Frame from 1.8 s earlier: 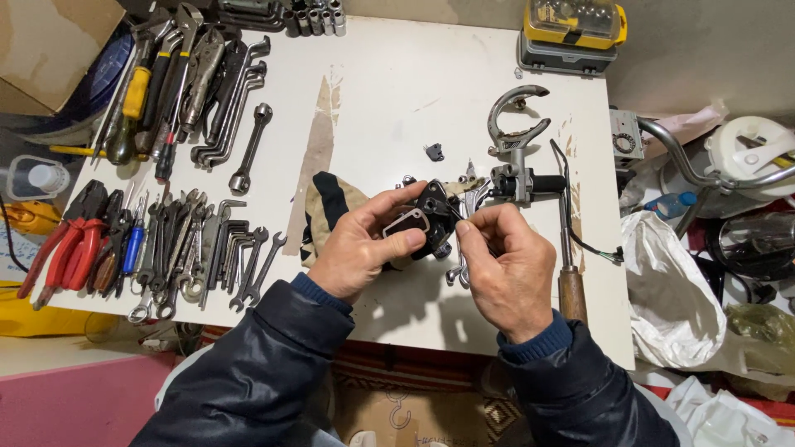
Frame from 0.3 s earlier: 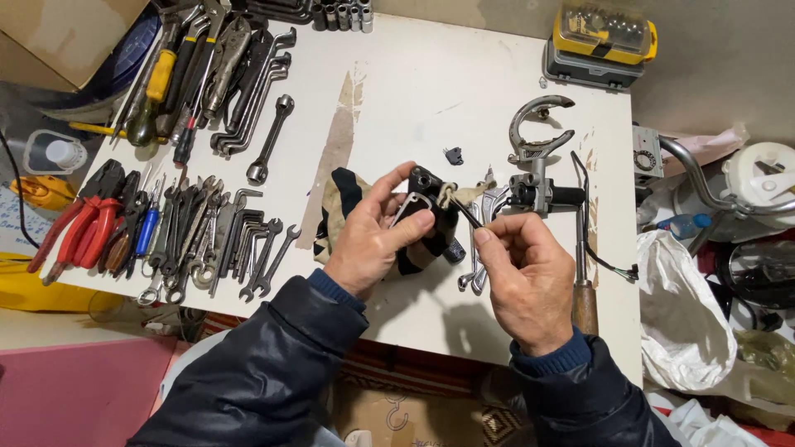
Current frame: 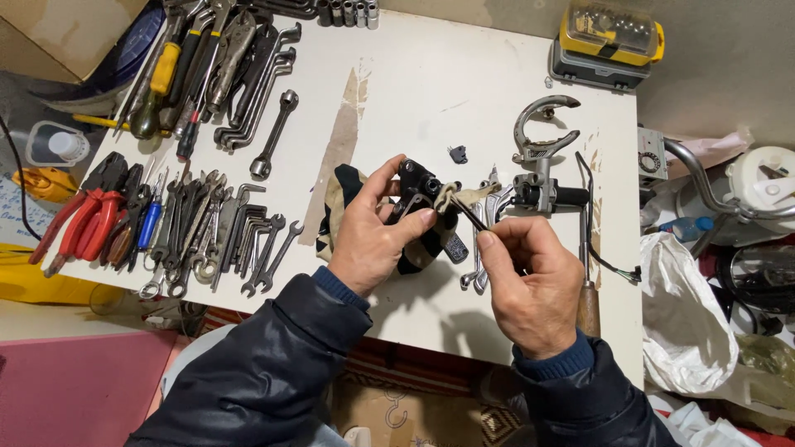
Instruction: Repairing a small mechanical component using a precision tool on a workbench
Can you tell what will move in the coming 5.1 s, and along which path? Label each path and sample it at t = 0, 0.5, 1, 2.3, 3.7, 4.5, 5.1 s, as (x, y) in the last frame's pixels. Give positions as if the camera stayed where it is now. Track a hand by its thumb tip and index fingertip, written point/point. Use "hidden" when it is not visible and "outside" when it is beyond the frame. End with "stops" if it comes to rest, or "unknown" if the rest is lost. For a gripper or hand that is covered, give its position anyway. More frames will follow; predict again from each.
black brake master cylinder housing: (419, 199) (406, 193) (403, 197) (401, 195) (399, 217) (378, 191) (374, 181)
dark metal tweezers: (478, 225) (465, 230) (463, 226) (461, 224) (465, 225) (436, 254) (436, 247)
black and beige patterned cloth: (366, 217) (373, 229) (378, 231) (377, 230) (384, 239) (394, 249) (399, 248)
left hand: (427, 209)/(397, 160) (420, 210)/(390, 146) (420, 213)/(392, 152) (416, 212)/(387, 151) (391, 177)/(390, 178) (359, 162)/(362, 182) (372, 166)/(354, 159)
right hand: (485, 230)/(488, 233) (470, 234)/(473, 238) (468, 232)/(473, 238) (470, 231)/(473, 234) (474, 234)/(476, 234) (436, 260)/(438, 262) (442, 251)/(451, 266)

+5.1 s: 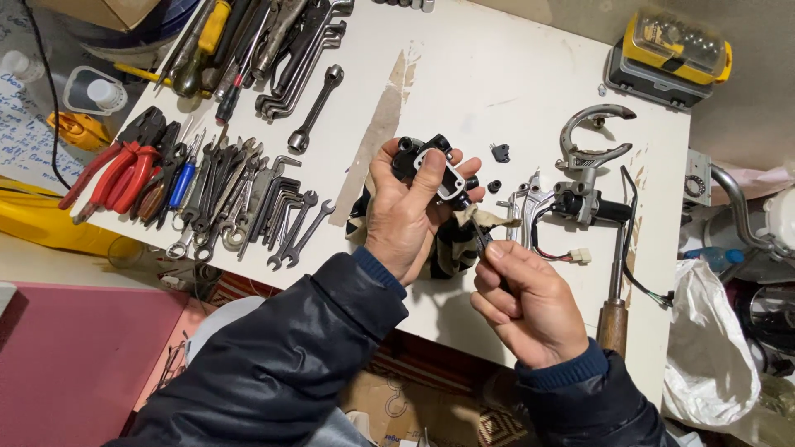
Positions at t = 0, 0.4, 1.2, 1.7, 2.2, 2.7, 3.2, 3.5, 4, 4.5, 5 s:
black brake master cylinder housing: (431, 170) (428, 173) (428, 167) (427, 169) (427, 164) (432, 165) (429, 163) (429, 161) (411, 157) (427, 175) (431, 185)
dark metal tweezers: (484, 246) (481, 241) (486, 239) (478, 238) (482, 239) (491, 259) (485, 243) (496, 275) (498, 256) (500, 237) (494, 240)
left hand: (434, 154)/(411, 144) (434, 150)/(403, 151) (449, 159)/(408, 147) (445, 159)/(403, 147) (448, 159)/(407, 140) (450, 162)/(412, 141) (448, 159)/(407, 139) (447, 157)/(407, 136) (413, 133)/(386, 138) (428, 148)/(408, 154) (435, 155)/(421, 166)
right hand: (490, 251)/(498, 268) (482, 251)/(484, 252) (496, 247)/(500, 244) (482, 242)/(484, 246) (483, 244)/(481, 244) (495, 241)/(482, 243) (488, 250)/(484, 243) (493, 246)/(477, 246) (502, 246)/(501, 236) (496, 246)/(505, 231) (490, 252)/(505, 229)

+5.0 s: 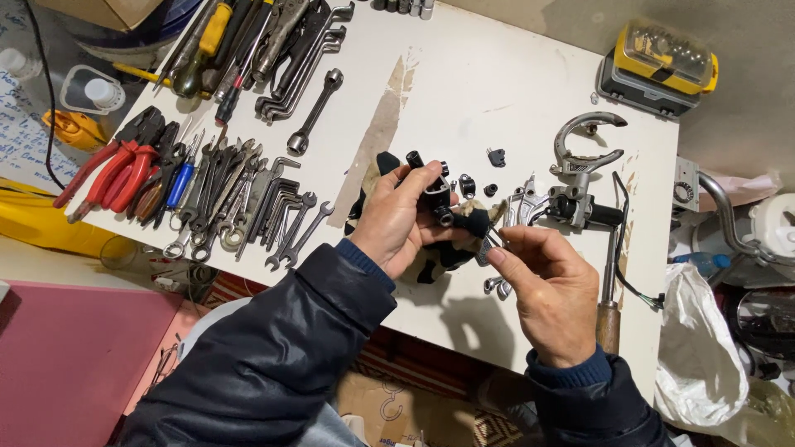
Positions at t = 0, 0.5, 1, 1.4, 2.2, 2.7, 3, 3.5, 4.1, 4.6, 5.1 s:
black brake master cylinder housing: (431, 187) (402, 168) (402, 166) (399, 163) (368, 161) (391, 166) (393, 167) (385, 155) (416, 176) stops
dark metal tweezers: (494, 241) (528, 239) (619, 257) (606, 250) (541, 274) (543, 282) (544, 288) (544, 288) hidden hidden hidden
black and beige patterned cloth: (437, 243) (424, 221) (424, 221) (424, 221) (424, 221) (424, 221) (432, 216) (422, 213) (442, 239) stops
left hand: (436, 158)/(421, 169) (407, 141)/(403, 149) (405, 140)/(397, 150) (402, 138)/(393, 146) (368, 134)/(355, 141) (391, 137)/(373, 143) (393, 139)/(383, 149) (386, 140)/(363, 145) (435, 173)/(393, 149) (435, 178)/(407, 149) (415, 157)/(411, 166)
right hand: (489, 253)/(504, 231) (524, 257)/(539, 240) (608, 271)/(626, 262) (597, 266)/(612, 256) (547, 294)/(556, 282) (476, 244)/(503, 217) (435, 257)/(435, 248) (442, 213)/(441, 193) (464, 197)/(466, 188) (464, 208)/(471, 195) (466, 217)/(469, 204)

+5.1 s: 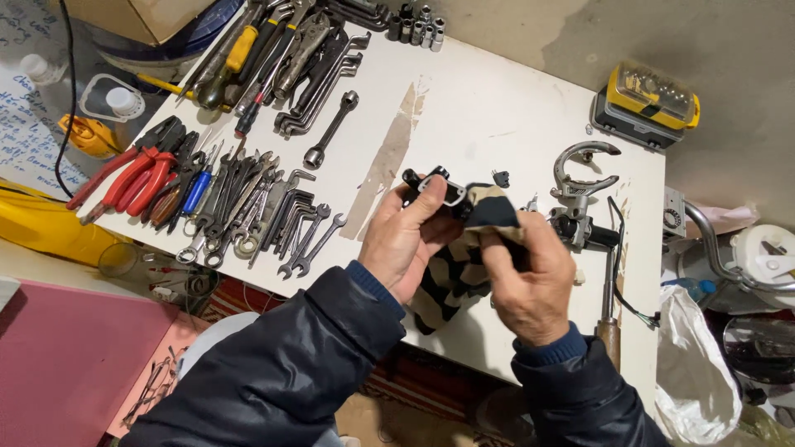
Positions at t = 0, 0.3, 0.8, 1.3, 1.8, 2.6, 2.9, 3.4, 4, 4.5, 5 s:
black brake master cylinder housing: (437, 194) (446, 200) (443, 201) (438, 196) (445, 216) (463, 224) (470, 238) (462, 220) (470, 209) (473, 207) (459, 201)
black and beige patterned cloth: (462, 256) (471, 271) (465, 265) (485, 255) (484, 255) (495, 258) (490, 264) (477, 263) (473, 273) (464, 281) (464, 274)
left hand: (441, 174)/(432, 183) (456, 188)/(438, 180) (458, 190)/(434, 179) (429, 175)/(427, 167) (443, 190)/(456, 185) (456, 197)/(468, 189) (473, 212)/(478, 198) (457, 195)/(456, 181) (458, 196)/(464, 176) (458, 191)/(469, 170) (449, 192)/(437, 162)
right hand: (486, 232)/(490, 219) (489, 234)/(494, 217) (491, 251)/(490, 235) (525, 225)/(533, 207) (512, 228)/(516, 217) (522, 217)/(530, 210) (492, 233)/(500, 230) (488, 255)/(490, 245) (484, 252)/(482, 253) (480, 265)/(480, 252) (490, 254)/(494, 248)

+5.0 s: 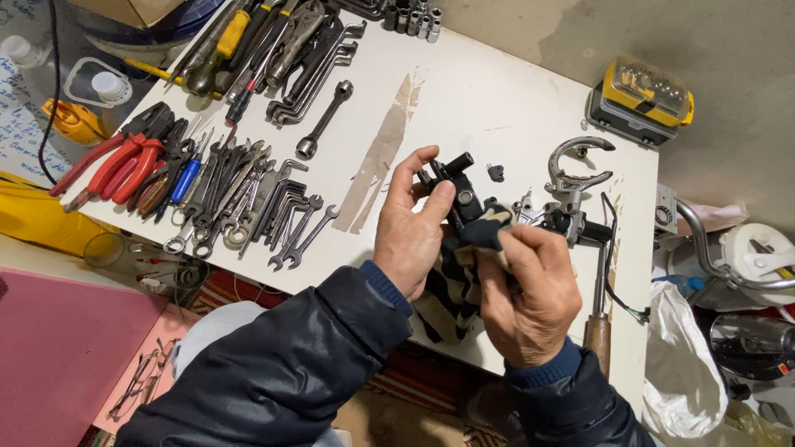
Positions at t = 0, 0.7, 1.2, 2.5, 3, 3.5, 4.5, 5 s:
black brake master cylinder housing: (456, 194) (475, 207) (468, 218) (480, 217) (464, 210) (468, 211) (485, 211) (480, 213)
black and beige patterned cloth: (460, 267) (465, 275) (470, 274) (477, 266) (459, 274) (461, 274) (482, 270) (478, 275)
left hand: (445, 184)/(433, 153) (460, 172)/(460, 180) (457, 202)/(462, 198) (484, 205)/(473, 195) (474, 206)/(452, 186) (484, 214)/(458, 188) (464, 214)/(476, 213) (458, 210)/(473, 218)
right hand: (487, 247)/(491, 241) (497, 242)/(501, 228) (510, 241)/(515, 226) (521, 216)/(540, 200) (491, 226)/(480, 217) (500, 231)/(491, 212) (521, 226)/(540, 207) (517, 229)/(532, 215)

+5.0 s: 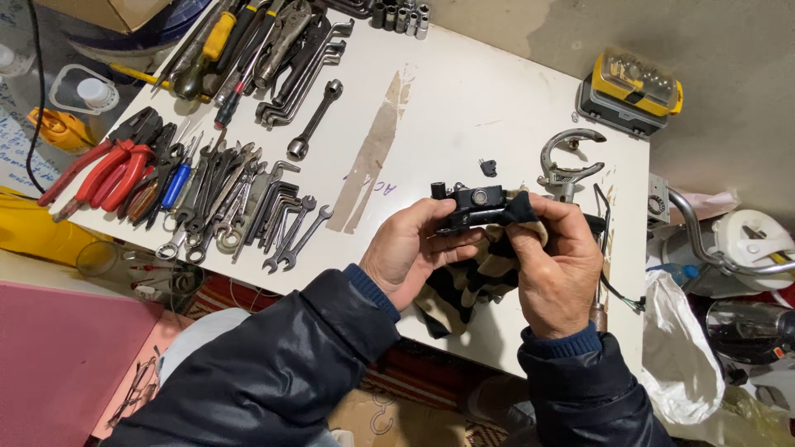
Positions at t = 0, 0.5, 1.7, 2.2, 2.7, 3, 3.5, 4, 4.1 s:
black and beige patterned cloth: (472, 268) (469, 270) (472, 275) (466, 275) (459, 278) (459, 278) (458, 275) (469, 268) (468, 270)
left hand: (450, 204)/(466, 212) (456, 209)/(461, 201) (465, 205)/(463, 206) (469, 205)/(464, 206) (463, 202)/(461, 207) (465, 201)/(461, 206) (461, 202)/(459, 209) (470, 203)/(468, 211) (469, 207)/(468, 215)
right hand: (509, 221)/(524, 206) (510, 223)/(518, 208) (513, 218)/(520, 196) (507, 225)/(502, 208) (499, 226)/(491, 214) (501, 228)/(494, 214) (498, 231)/(491, 218) (511, 219)/(513, 203) (504, 223)/(506, 208)

